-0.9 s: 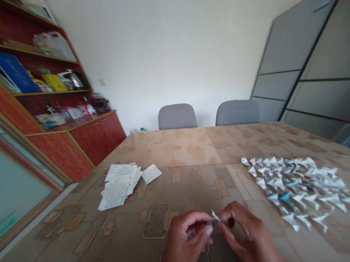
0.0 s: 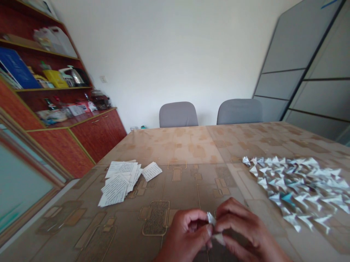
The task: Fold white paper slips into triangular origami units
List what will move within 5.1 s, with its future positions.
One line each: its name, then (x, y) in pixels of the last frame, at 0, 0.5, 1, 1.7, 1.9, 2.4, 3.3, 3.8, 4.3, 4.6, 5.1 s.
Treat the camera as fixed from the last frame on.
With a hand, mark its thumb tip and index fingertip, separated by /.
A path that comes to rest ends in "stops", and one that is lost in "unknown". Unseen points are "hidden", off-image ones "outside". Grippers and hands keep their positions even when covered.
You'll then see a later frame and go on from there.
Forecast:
left hand: (219, 226)/(215, 234) (212, 235)/(211, 233) (215, 223)/(211, 231) (217, 221)/(213, 227) (217, 220)/(211, 228) (215, 223)/(212, 228) (216, 227)/(213, 225) (214, 225)/(212, 229) (215, 228)/(213, 226) (216, 228)/(210, 231) (211, 221)/(212, 221)
right hand: (218, 236)/(216, 240) (214, 229)/(220, 233) (214, 224)/(219, 232) (212, 230)/(217, 239) (212, 230)/(216, 239) (213, 235)/(213, 241) (216, 223)/(221, 233) (216, 223)/(220, 228) (217, 225)/(220, 231) (217, 223)/(221, 231) (218, 227)/(220, 233)

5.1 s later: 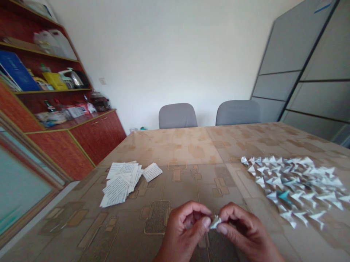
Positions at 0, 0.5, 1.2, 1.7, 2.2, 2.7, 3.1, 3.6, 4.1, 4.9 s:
folded white paper origami unit: (215, 222) (216, 231) (216, 236) (218, 237) (216, 239) (217, 242) (214, 237) (214, 238) (216, 237) (217, 237)
left hand: (211, 219)/(212, 218) (216, 227)/(221, 226) (216, 230)/(221, 229) (217, 231)/(221, 232) (217, 228)/(214, 234) (218, 232)/(214, 236) (210, 227)/(206, 225) (211, 230)/(211, 231) (210, 228)/(214, 228) (216, 228)/(217, 227)
right hand: (217, 224)/(220, 230) (220, 230)/(220, 236) (220, 237)/(221, 242) (222, 238)/(222, 243) (220, 240)/(221, 245) (221, 241)/(221, 247) (220, 236)/(219, 240) (222, 237)/(222, 243) (224, 233)/(224, 240) (224, 233)/(226, 240)

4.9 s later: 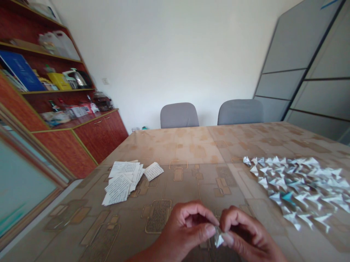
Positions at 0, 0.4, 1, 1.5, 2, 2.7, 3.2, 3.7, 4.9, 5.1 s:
folded white paper origami unit: (219, 237) (219, 241) (218, 239) (217, 231) (218, 224) (215, 222) (216, 222) (217, 221) (215, 222) (216, 224)
left hand: (217, 228)/(218, 228) (220, 236)/(219, 231) (215, 227)/(218, 230) (211, 223)/(216, 219) (220, 235)/(213, 227) (215, 231)/(212, 230) (221, 233)/(214, 223) (220, 230)/(213, 225) (216, 233)/(210, 229) (219, 234)/(211, 226)
right hand: (225, 233)/(227, 240) (226, 234)/(227, 241) (226, 235)/(228, 244) (227, 232)/(227, 241) (225, 225)/(225, 234) (223, 227)/(223, 235) (225, 231)/(222, 242) (230, 235)/(224, 241) (222, 225)/(222, 235) (221, 226)/(222, 236)

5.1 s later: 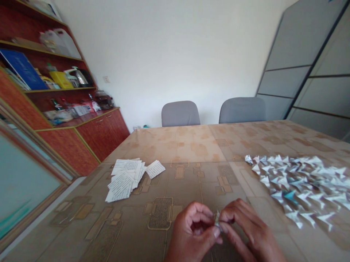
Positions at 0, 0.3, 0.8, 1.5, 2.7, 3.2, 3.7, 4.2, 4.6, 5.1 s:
folded white paper origami unit: (217, 221) (218, 222) (221, 228) (221, 228) (225, 247) (224, 245) (224, 240) (217, 218) (217, 224) (215, 226)
left hand: (220, 231)/(212, 223) (216, 227)/(209, 222) (219, 234)/(213, 228) (219, 233)/(215, 229) (222, 238)/(225, 240) (222, 240)/(225, 243) (220, 232)/(221, 240) (216, 219)/(214, 223) (214, 223)/(217, 231) (212, 224)/(216, 230)
right hand: (223, 222)/(224, 233) (229, 220)/(226, 227) (230, 227)/(226, 235) (227, 235)/(221, 233) unknown

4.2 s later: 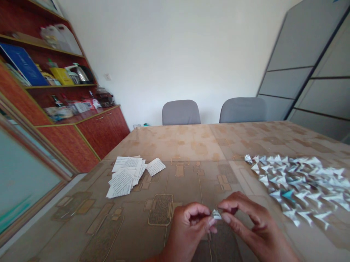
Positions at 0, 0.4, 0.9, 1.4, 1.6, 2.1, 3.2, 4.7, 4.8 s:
folded white paper origami unit: (217, 215) (217, 221) (214, 222) (219, 225) (219, 226) (220, 230) (218, 233) (218, 224) (218, 225)
left hand: (216, 216)/(213, 220) (213, 219)/(216, 227) (211, 221)/(215, 227) (206, 225)/(215, 220) (204, 219)/(214, 218) (210, 227)/(217, 228) (215, 222)/(216, 225) (216, 224)/(216, 230) (216, 225)/(216, 230)
right hand: (224, 213)/(221, 216) (228, 220)/(222, 226) (223, 221)/(220, 228) (221, 219)/(221, 226) (224, 223)/(222, 227) (219, 222)/(224, 230) (219, 227)/(225, 235) (225, 231)/(222, 228) (226, 232)/(222, 229)

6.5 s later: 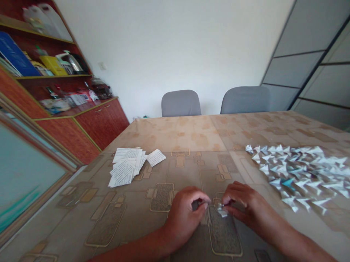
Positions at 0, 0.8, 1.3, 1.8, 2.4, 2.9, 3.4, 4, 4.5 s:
folded white paper origami unit: (222, 210) (242, 212) (303, 210) (347, 210) (328, 203) (331, 204) hidden hidden hidden
white printed paper slip: (123, 172) (123, 172) (123, 172) (123, 172) (123, 172) (123, 172) (123, 172) (120, 169) (139, 161)
left hand: (205, 206)/(212, 207) (204, 200)/(212, 204) (203, 200)/(210, 204) (203, 199)/(208, 203) (202, 199)/(209, 203) (202, 199)/(209, 202) (198, 187)/(205, 188) (149, 162)/(151, 153) (143, 163)/(141, 154)
right hand: (225, 205)/(227, 211) (238, 212)/(243, 217) unknown

